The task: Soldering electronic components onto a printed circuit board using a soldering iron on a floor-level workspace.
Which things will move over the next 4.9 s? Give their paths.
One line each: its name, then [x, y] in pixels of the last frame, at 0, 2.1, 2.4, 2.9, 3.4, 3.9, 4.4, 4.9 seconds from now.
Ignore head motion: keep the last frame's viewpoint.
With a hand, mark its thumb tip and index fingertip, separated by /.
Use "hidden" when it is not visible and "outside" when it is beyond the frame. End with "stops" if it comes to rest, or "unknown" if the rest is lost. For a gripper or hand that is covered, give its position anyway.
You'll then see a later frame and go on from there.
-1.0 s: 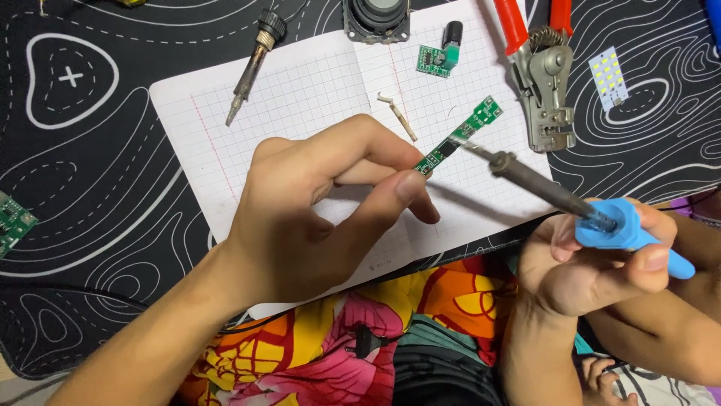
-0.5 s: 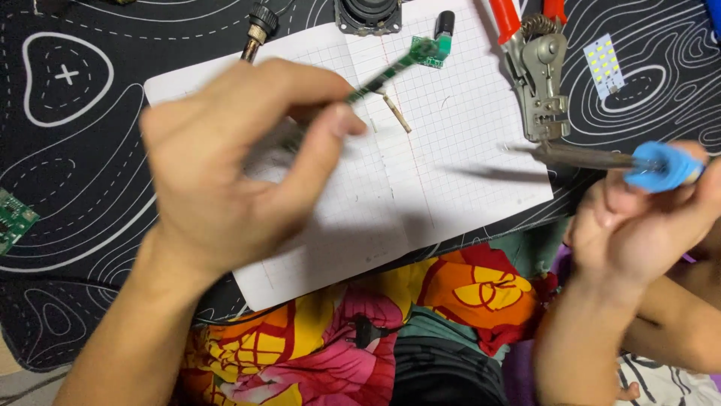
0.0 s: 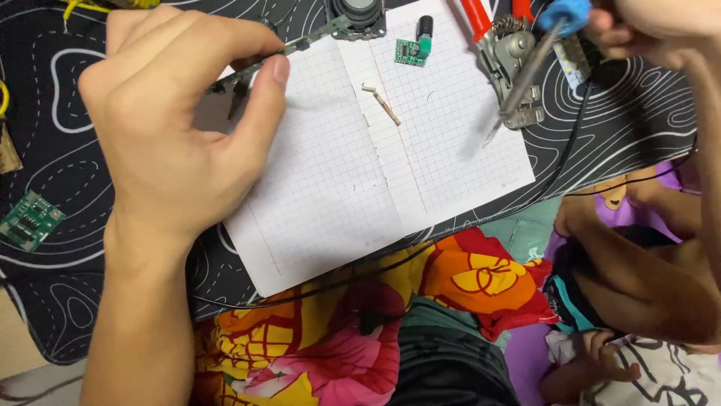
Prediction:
blue-handled soldering iron: [559, 25] [550, 48] stops
long narrow green circuit board: [265, 61] [174, 32] [184, 109] [291, 224] [288, 182] [259, 199] [259, 196] [249, 189]
spare soldering iron heating element with black collar: [241, 90] [241, 90] [250, 156] [290, 195] [294, 184] [253, 205] [249, 207] [221, 218]
left hand: [276, 59]/[278, 53] [153, 78]/[145, 33] [229, 155]/[209, 97] [325, 200]/[316, 169] [338, 202]/[284, 130] [244, 211]/[215, 174] [219, 219]/[262, 190] [215, 211]/[248, 195]
right hand: outside/[592, 26] [298, 86]/[296, 56] [295, 161]/[298, 155] [311, 194]/[316, 187] [333, 182]/[342, 167] [319, 170]/[332, 156] [303, 176]/[315, 160] [284, 173]/[282, 162]

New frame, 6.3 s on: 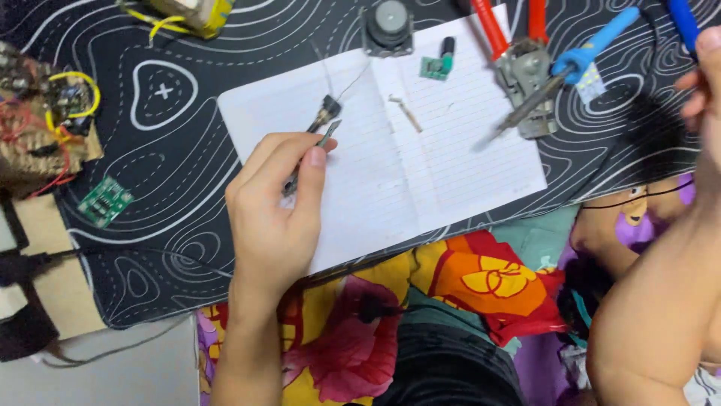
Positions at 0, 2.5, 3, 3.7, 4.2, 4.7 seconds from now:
blue-handled soldering iron: [567, 70] [590, 75] [624, 95] [622, 106] [660, 111] [641, 192]
long narrow green circuit board: [312, 156] [436, 195] [436, 195] [436, 195] [414, 170] [490, 158]
left hand: [321, 155]/[330, 142] outside outside [267, 208]/[250, 174] [411, 178]/[405, 172] [481, 185]/[476, 172]
right hand: [718, 38]/[681, 81] [680, 69]/[659, 68] [718, 83]/[686, 85] [710, 90]/[674, 88] outside/[698, 94] [711, 196]/[675, 170]

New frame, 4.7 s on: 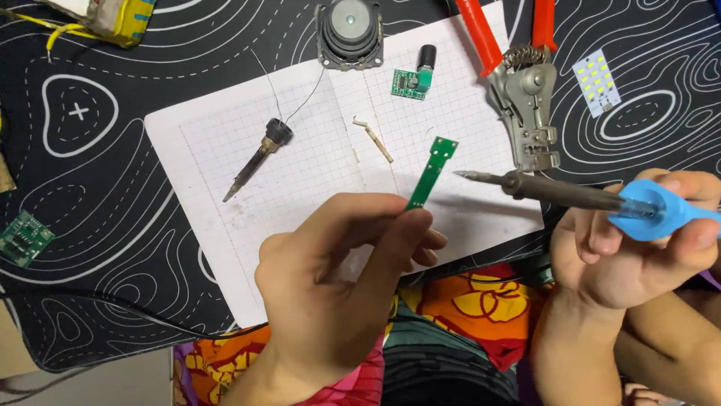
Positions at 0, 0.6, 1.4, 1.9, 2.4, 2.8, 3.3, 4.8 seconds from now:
blue-handled soldering iron: [636, 209] [623, 211] [646, 195] [637, 193] [633, 199] [635, 198] [635, 199] [613, 238]
long narrow green circuit board: [415, 206] [420, 216] [393, 209] [381, 203] [383, 203] [386, 205] stops
left hand: [421, 224]/[413, 210] [429, 233]/[422, 214] [400, 221]/[399, 209] [385, 211]/[384, 207] [381, 210]/[385, 208] [386, 210]/[389, 215] [382, 206]/[385, 213] [391, 228]/[407, 198]
right hand: [710, 228]/[672, 192] [693, 236]/[659, 198] [705, 218]/[676, 177] [693, 213]/[666, 167] [690, 217]/[662, 171] [690, 219]/[662, 175] [691, 217]/[663, 175] [676, 287]/[646, 233]

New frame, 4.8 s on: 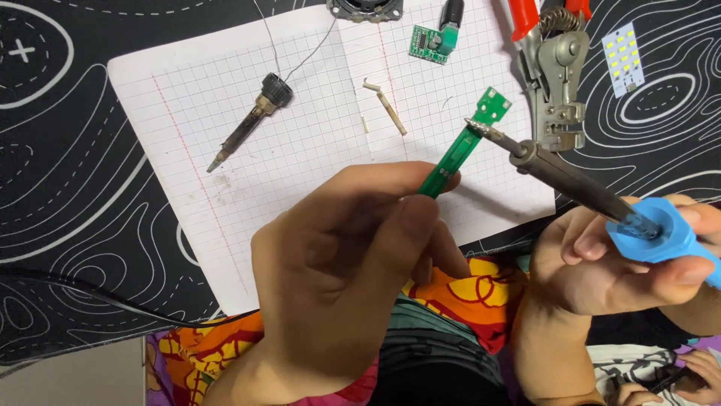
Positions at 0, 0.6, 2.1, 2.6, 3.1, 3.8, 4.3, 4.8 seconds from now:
blue-handled soldering iron: [639, 224] [620, 242] [615, 249] [613, 246] [650, 247] [620, 245] [619, 250] [639, 246]
long narrow green circuit board: [428, 192] [439, 195] [433, 201] [427, 202] [424, 184] [418, 171] [423, 183] [420, 187]
left hand: [424, 214]/[442, 179] [439, 223]/[444, 193] [427, 226]/[436, 204] [424, 227]/[432, 201] [415, 213]/[418, 176] [415, 199]/[421, 159] [417, 211]/[421, 175] [414, 214]/[416, 180]
right hand: [705, 277]/[676, 220] [682, 302]/[642, 247] [674, 300]/[663, 258] [680, 302]/[663, 252] [700, 310]/[672, 256] [682, 305]/[660, 245] [677, 311]/[663, 254] [697, 304]/[675, 246]

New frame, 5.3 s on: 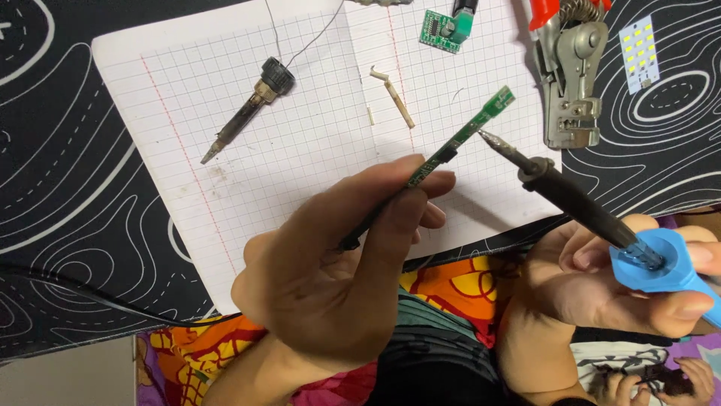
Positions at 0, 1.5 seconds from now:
right hand: [705, 311]/[675, 252] [694, 327]/[651, 263]

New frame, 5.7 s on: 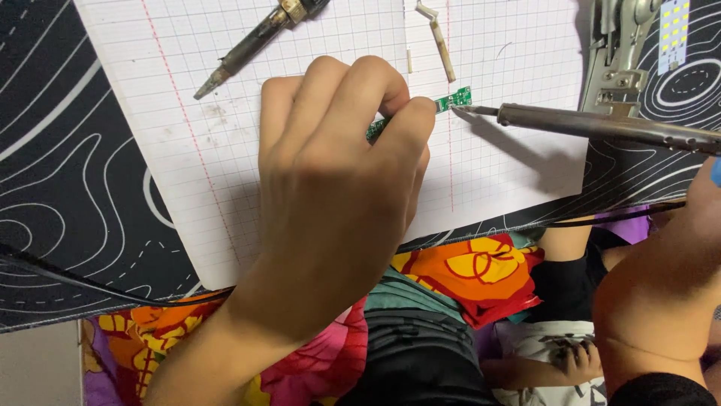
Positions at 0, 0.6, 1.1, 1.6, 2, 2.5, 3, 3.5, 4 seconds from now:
blue-handled soldering iron: hidden hidden [652, 128] [676, 100] [720, 49] outside [694, 147] [627, 186] [619, 172]
long narrow green circuit board: [389, 122] [382, 121] [377, 130] hidden hidden hidden [373, 118] [381, 123] [367, 127]
left hand: [423, 123]/[425, 122] [414, 117]/[414, 123] [411, 124]/[414, 133] [614, 196]/[616, 152] outside unknown

